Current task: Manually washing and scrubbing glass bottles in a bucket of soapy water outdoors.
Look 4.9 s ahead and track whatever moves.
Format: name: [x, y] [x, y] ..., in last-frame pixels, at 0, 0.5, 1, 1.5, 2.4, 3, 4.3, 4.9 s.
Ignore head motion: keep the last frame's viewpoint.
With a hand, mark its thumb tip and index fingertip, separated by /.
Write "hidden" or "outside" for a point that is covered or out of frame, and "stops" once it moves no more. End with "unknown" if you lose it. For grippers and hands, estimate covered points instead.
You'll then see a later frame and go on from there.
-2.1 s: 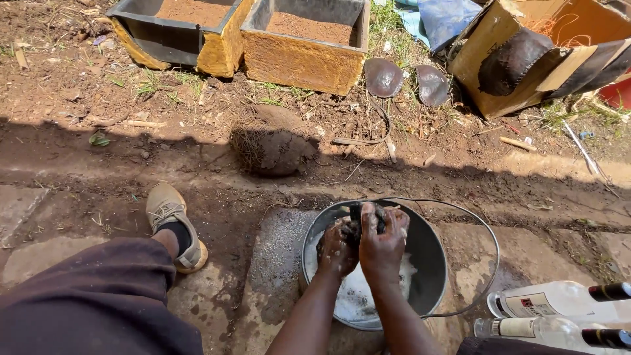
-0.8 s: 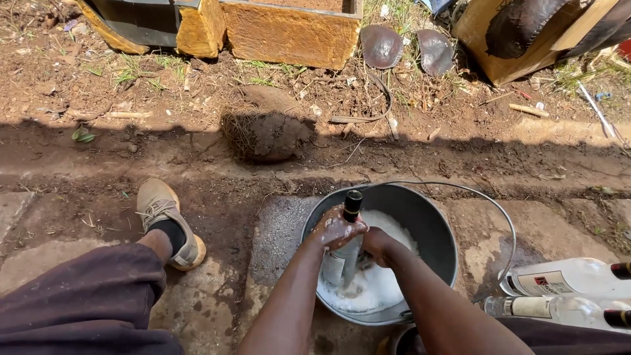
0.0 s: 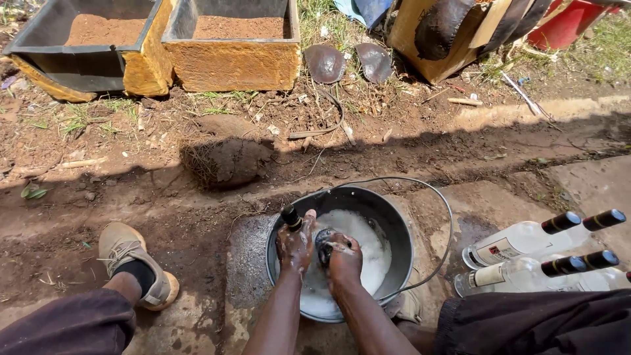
clear glass bottle with white label and black cap: [310, 251] [291, 237] [280, 231] [277, 239] [266, 237] [266, 234] [272, 238] [305, 252]
black scrubbing cloth: [326, 247] [296, 235] [293, 229] [307, 247] [327, 237] [287, 230] [325, 241] [342, 248]
left hand: [307, 225]/[309, 227] [270, 203]/[280, 214] [247, 200]/[253, 211] [244, 204]/[250, 216] [222, 205]/[229, 216] [219, 199]/[228, 212] [197, 184]/[212, 207] [220, 191]/[228, 223]
right hand: [339, 231]/[335, 238] [302, 222]/[305, 220] [286, 227]/[299, 212] [319, 226]/[312, 219] [327, 224]/[325, 221] [292, 232]/[298, 213] [312, 219]/[310, 217] [338, 222]/[327, 232]

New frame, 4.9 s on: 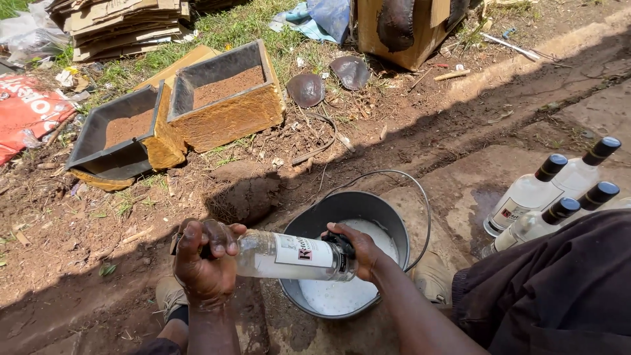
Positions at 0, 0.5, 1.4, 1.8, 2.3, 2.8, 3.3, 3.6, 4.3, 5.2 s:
clear glass bottle with white label and black cap: [278, 255] [276, 254] [309, 272] [334, 275] [327, 266] [333, 266] [320, 267] stops
black scrubbing cloth: [339, 247] [304, 250] [311, 241] [372, 249] [332, 230] [345, 233] [362, 259] [312, 220] [335, 243] [321, 240]
left hand: [196, 224]/[210, 247] [232, 226]/[257, 222] [283, 219]/[296, 220] [334, 234]/[328, 239] [318, 221]/[323, 221] [331, 228]/[330, 230] [297, 211]/[319, 218] [297, 211]/[321, 221] [295, 218]/[320, 229] [301, 221]/[326, 225]
right hand: [329, 225]/[323, 236] [295, 224]/[293, 234] [307, 209]/[302, 213] [353, 242]/[369, 237] [329, 213]/[335, 215] [338, 234]/[347, 226] [350, 250]/[359, 254] [309, 213]/[319, 211] [330, 243]/[332, 241] [325, 222]/[318, 232]

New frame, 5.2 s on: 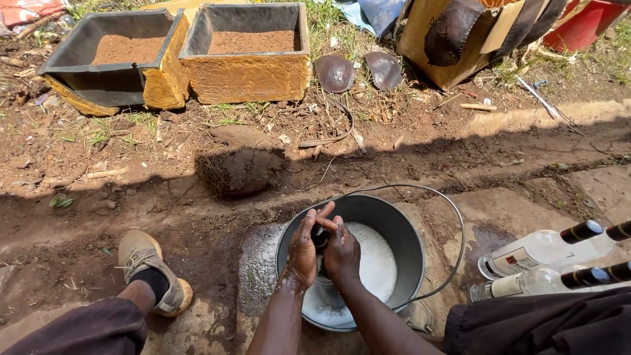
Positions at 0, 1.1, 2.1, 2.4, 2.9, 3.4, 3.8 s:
clear glass bottle with white label and black cap: [324, 271] [315, 263] [307, 264] [297, 259] [294, 266] [272, 251] [280, 248]
black scrubbing cloth: [323, 240] [327, 251] [335, 228] [290, 231] [305, 226] [321, 242] [316, 229]
left hand: [312, 215]/[337, 227] [310, 226]/[313, 247] [263, 207]/[266, 232] [228, 202]/[233, 223] [246, 207]/[248, 230] [205, 190]/[210, 214] [220, 187]/[227, 213]
right hand: [335, 223]/[321, 230] [350, 215]/[339, 243] [352, 203]/[341, 225] [286, 239]/[292, 221] [301, 193]/[305, 231] [334, 213]/[334, 219] [314, 218]/[299, 192]

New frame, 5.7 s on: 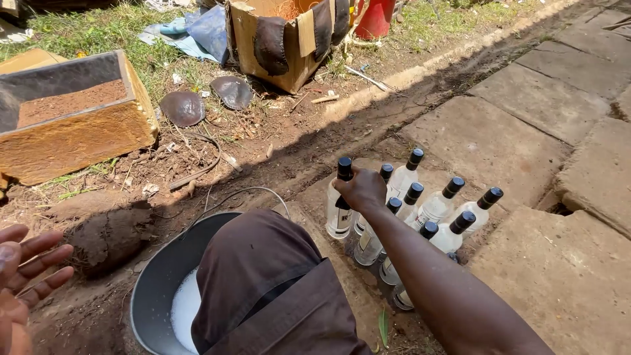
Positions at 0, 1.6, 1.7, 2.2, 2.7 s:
black scrubbing cloth: [344, 200] hidden hidden hidden [62, 248]

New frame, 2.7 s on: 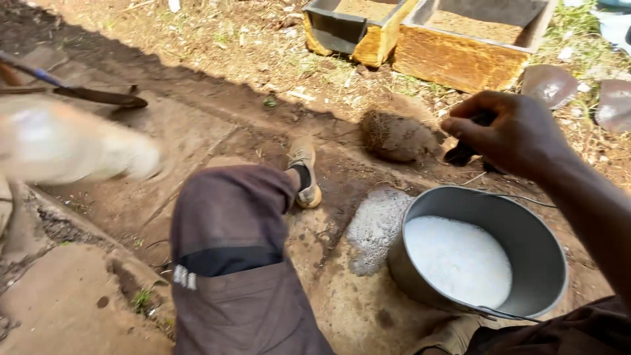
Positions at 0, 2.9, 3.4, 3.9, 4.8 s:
black scrubbing cloth: [468, 146] hidden [427, 218] [523, 191] [485, 256]
clear glass bottle with white label and black cap: hidden [392, 231] [384, 226] [380, 222] [380, 222]
dirty glass bottle with stained label: hidden outside [143, 229] [320, 47] [453, 238]
right hand: [442, 127]/[451, 126] [370, 222]/[367, 207] [396, 204]/[394, 181] [492, 163]/[504, 167] [477, 270]/[486, 259]

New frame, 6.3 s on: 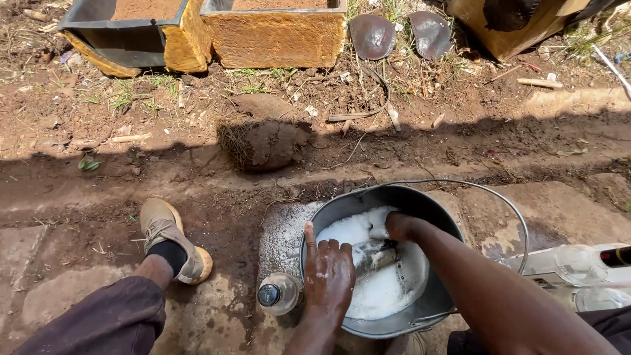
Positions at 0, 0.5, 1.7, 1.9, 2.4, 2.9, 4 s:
black scrubbing cloth: [355, 241] [356, 225] [357, 230] [381, 236] [379, 236] [375, 236] hidden
clear glass bottle with white label and black cap: [278, 293] [278, 293] [278, 293] [278, 293] [278, 293] [270, 278] [382, 282]
dirty glass bottle with stained label: [367, 258] [353, 265] [357, 248] [361, 246] [370, 251] stops
left hand: [345, 251]/[345, 264] [337, 289]/[332, 296] [335, 242]/[328, 241] [333, 240]/[325, 229] [299, 276]/[272, 250] [267, 267]/[235, 267] [368, 289]/[355, 280]
right hand: [375, 233]/[378, 239] [359, 254]/[355, 245] [358, 253]/[354, 227] [397, 252]/[383, 246] [379, 284]/[377, 287] [373, 260]/[361, 248] [412, 261]/[409, 258]

